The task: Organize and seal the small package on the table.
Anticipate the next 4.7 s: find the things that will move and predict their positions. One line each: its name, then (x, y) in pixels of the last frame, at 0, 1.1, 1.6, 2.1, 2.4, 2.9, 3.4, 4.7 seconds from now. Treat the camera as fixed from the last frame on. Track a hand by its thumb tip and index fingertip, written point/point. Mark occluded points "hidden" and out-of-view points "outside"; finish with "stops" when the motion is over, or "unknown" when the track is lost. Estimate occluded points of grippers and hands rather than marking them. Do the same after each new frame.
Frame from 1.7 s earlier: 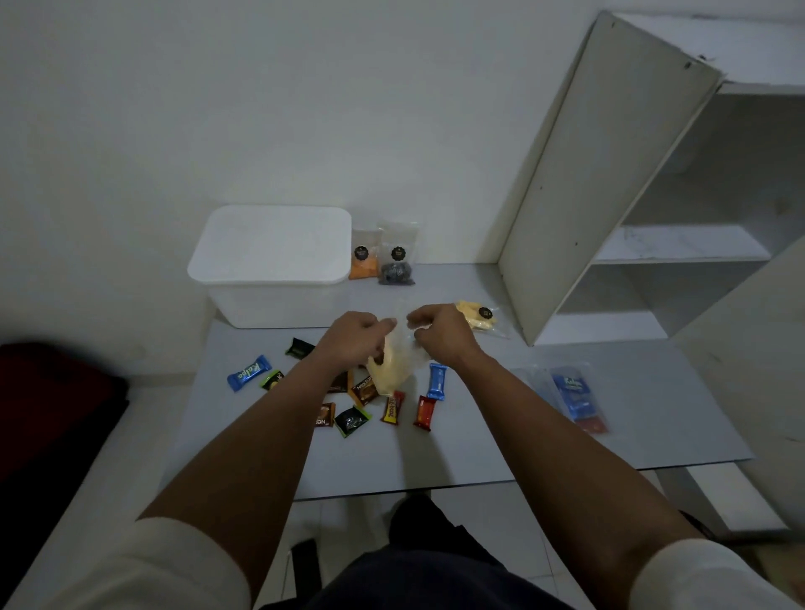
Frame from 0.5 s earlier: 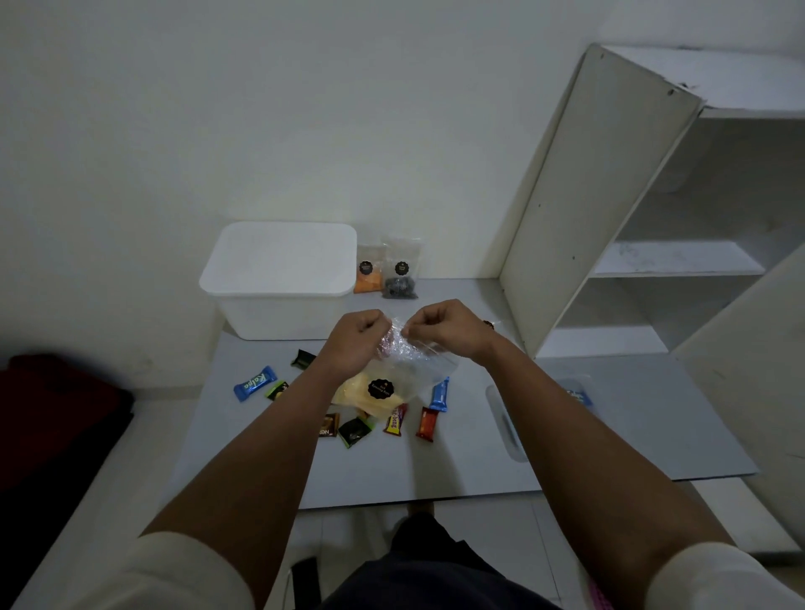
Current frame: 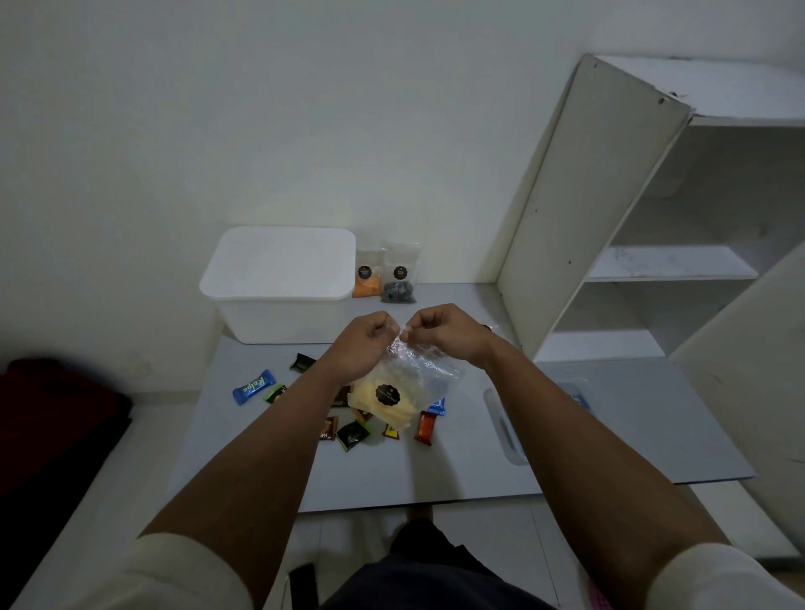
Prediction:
clear zip bag of pale yellow snacks: (395, 387) (388, 370) (391, 367) (413, 382) (432, 376) (510, 377) (569, 377) (481, 299)
left hand: (397, 325)/(396, 343) (396, 317)/(398, 324) (400, 318)/(402, 324) (410, 323)/(413, 335) (421, 317)/(424, 332) (491, 322)/(498, 334) (561, 324)/(561, 336) (478, 271)/(485, 276)
right hand: (407, 338)/(407, 341) (417, 324)/(418, 328) (416, 323)/(418, 328) (429, 334)/(432, 338) (463, 327)/(458, 330) (553, 323)/(540, 331) (594, 331)/(590, 336) (492, 278)/(490, 282)

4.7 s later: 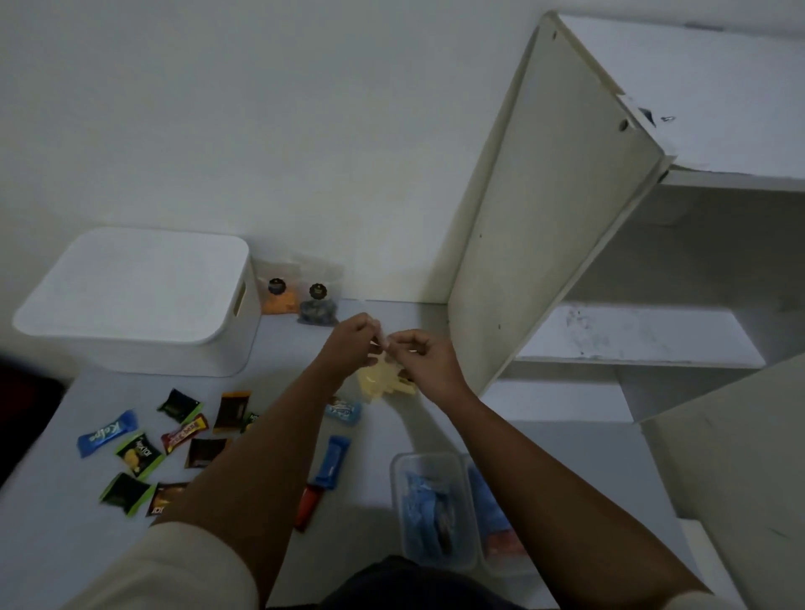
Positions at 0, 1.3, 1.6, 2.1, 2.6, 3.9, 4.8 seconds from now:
clear zip bag of pale yellow snacks: (380, 362) (386, 346) (378, 331) (368, 324) (361, 324) (364, 299) (364, 299)
clear zip bag of yellow snack sticks: (398, 384) (398, 384) (398, 384) (398, 384) (398, 384) (402, 367) (421, 439)
left hand: (376, 326)/(381, 337) (383, 310)/(386, 321) (374, 301)/(372, 314) (354, 320)/(348, 295) (334, 309)/(340, 312) (386, 376)/(378, 373) (409, 375)/(406, 404)
right hand: (387, 344)/(389, 343) (394, 314)/(394, 319) (384, 333)/(384, 331) (390, 323)/(387, 327) (376, 313)/(380, 312) (417, 389)/(441, 377) (426, 387)/(418, 409)

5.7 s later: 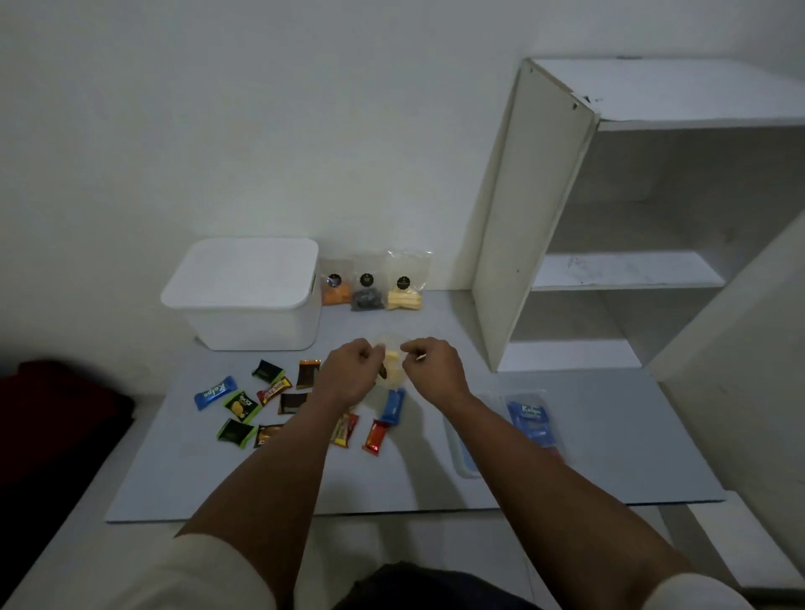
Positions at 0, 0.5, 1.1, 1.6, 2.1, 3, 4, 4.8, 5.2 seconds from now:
clear zip bag of yellow snack sticks: (392, 366) (337, 369) (334, 351) (332, 355) (346, 355) (343, 342) (345, 339) (339, 340) (355, 320)
left hand: (381, 347)/(373, 368) (348, 313)/(344, 311) (335, 308)/(334, 322) (341, 314)/(343, 327) (354, 313)/(361, 326) (358, 299)/(364, 308) (352, 298)/(360, 302) (348, 293)/(346, 298) (361, 290)/(362, 305)
right hand: (413, 359)/(403, 348) (365, 329)/(370, 337) (361, 314)/(364, 307) (356, 320)/(360, 325) (364, 316)/(365, 321) (376, 311)/(382, 315) (373, 309)/(378, 318) (369, 312)/(372, 323) (359, 310)/(358, 309)

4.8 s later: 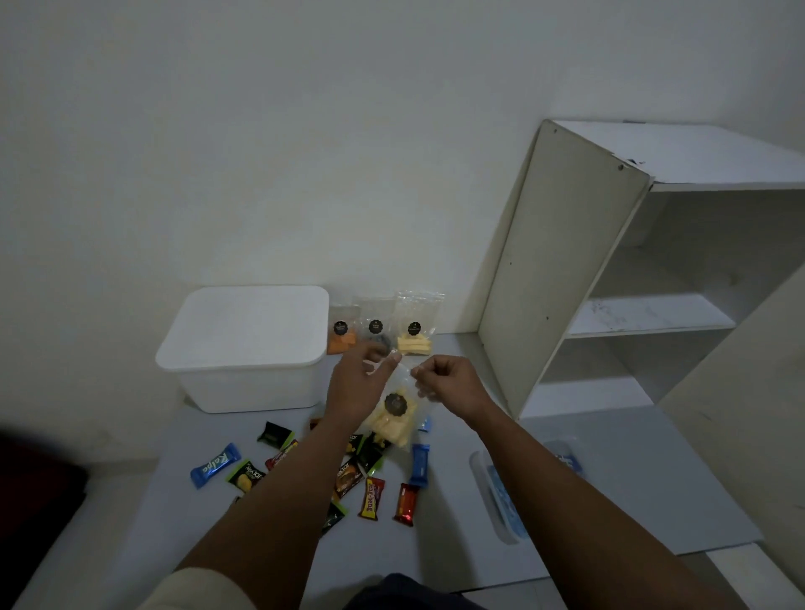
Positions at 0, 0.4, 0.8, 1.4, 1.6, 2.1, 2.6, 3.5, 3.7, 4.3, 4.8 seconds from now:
clear zip bag of yellow snack sticks: (396, 407) (412, 385) (417, 384) (418, 385) (415, 386) (422, 381) (417, 379) (414, 375) (407, 386) (445, 370) (457, 332)
left hand: (395, 353)/(388, 357) (405, 348)/(404, 364) (404, 357)/(404, 361) (410, 350)/(409, 360) (416, 351)/(409, 363) (410, 350)/(413, 358) (413, 328)/(416, 346) (408, 344)/(412, 355) (410, 345)/(405, 333) (439, 347)/(438, 347) (459, 338)/(450, 331)
right hand: (413, 371)/(417, 383) (404, 369)/(402, 369) (406, 372)/(405, 367) (420, 364)/(417, 371) (419, 362)/(416, 369) (426, 360)/(423, 367) (427, 348)/(422, 356) (425, 361)/(420, 360) (433, 366)/(427, 369) (465, 357)/(461, 356) (474, 320)/(470, 320)

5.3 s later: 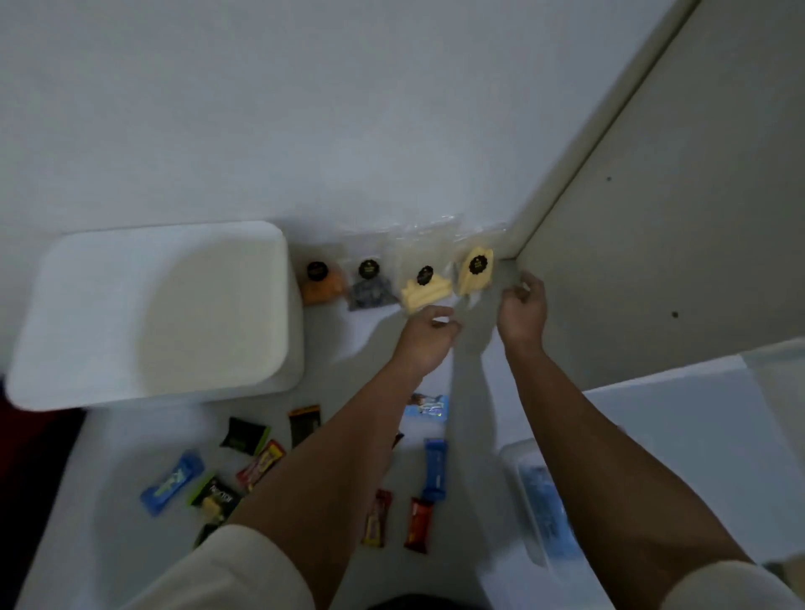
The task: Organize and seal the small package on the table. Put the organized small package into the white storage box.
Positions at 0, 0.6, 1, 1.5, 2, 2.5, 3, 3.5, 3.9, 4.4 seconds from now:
white storage box lid: (153, 312) (153, 312) (151, 306) (238, 260) (428, 374) (401, 348) (396, 347) stops
left hand: (460, 324)/(457, 315) (67, 354)/(3, 331) outside (42, 330)/(59, 303) (328, 418)/(345, 390) (334, 397)/(331, 377) (336, 391)/(316, 379) (337, 369)/(311, 349) (349, 311)/(295, 306) (329, 271)/(294, 278)
right hand: (507, 295)/(515, 279) (253, 344)/(265, 334) (244, 339)/(255, 320) (363, 309)/(372, 291) (532, 418)/(527, 419) (497, 367)/(490, 373) (483, 371)/(479, 384) (456, 361)/(469, 357) (384, 296)/(399, 289) (367, 261)/(376, 272)

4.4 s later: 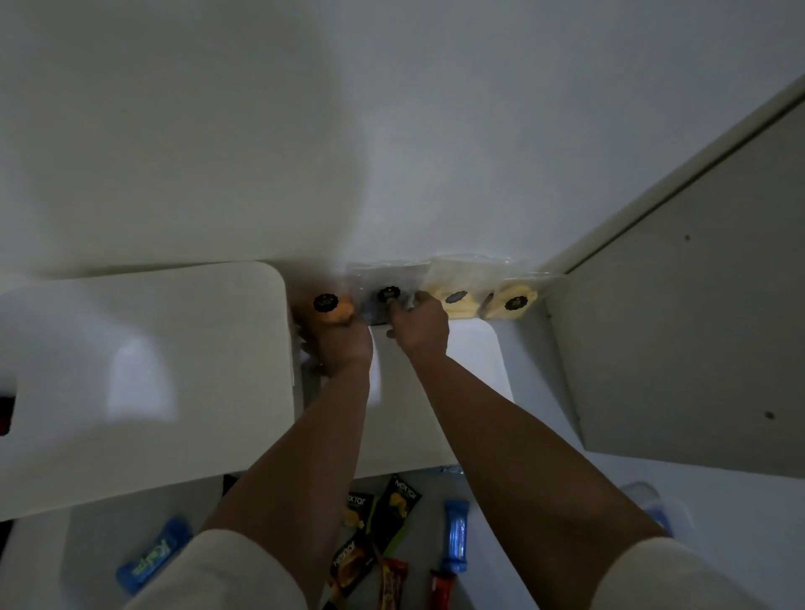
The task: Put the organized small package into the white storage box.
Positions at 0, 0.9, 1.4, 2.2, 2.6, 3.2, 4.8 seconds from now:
clear zip bag of orange snacks: (328, 306) (322, 315) (29, 338) (116, 357) (125, 345) hidden (136, 377)
clear zip bag of dark snacks: (389, 298) (403, 292) (174, 268) (199, 340) (213, 331) stops
left hand: (346, 308)/(304, 311) (284, 303)/(299, 306) outside (100, 370)/(119, 363) (99, 352)/(109, 343) (103, 352)/(120, 360) (429, 286)/(443, 285)
right hand: (390, 300)/(398, 309) (433, 303)/(427, 319) (202, 294)/(201, 309) (214, 348)/(219, 344) (223, 344)/(229, 342) (205, 332)/(216, 320) (535, 301)/(536, 307)

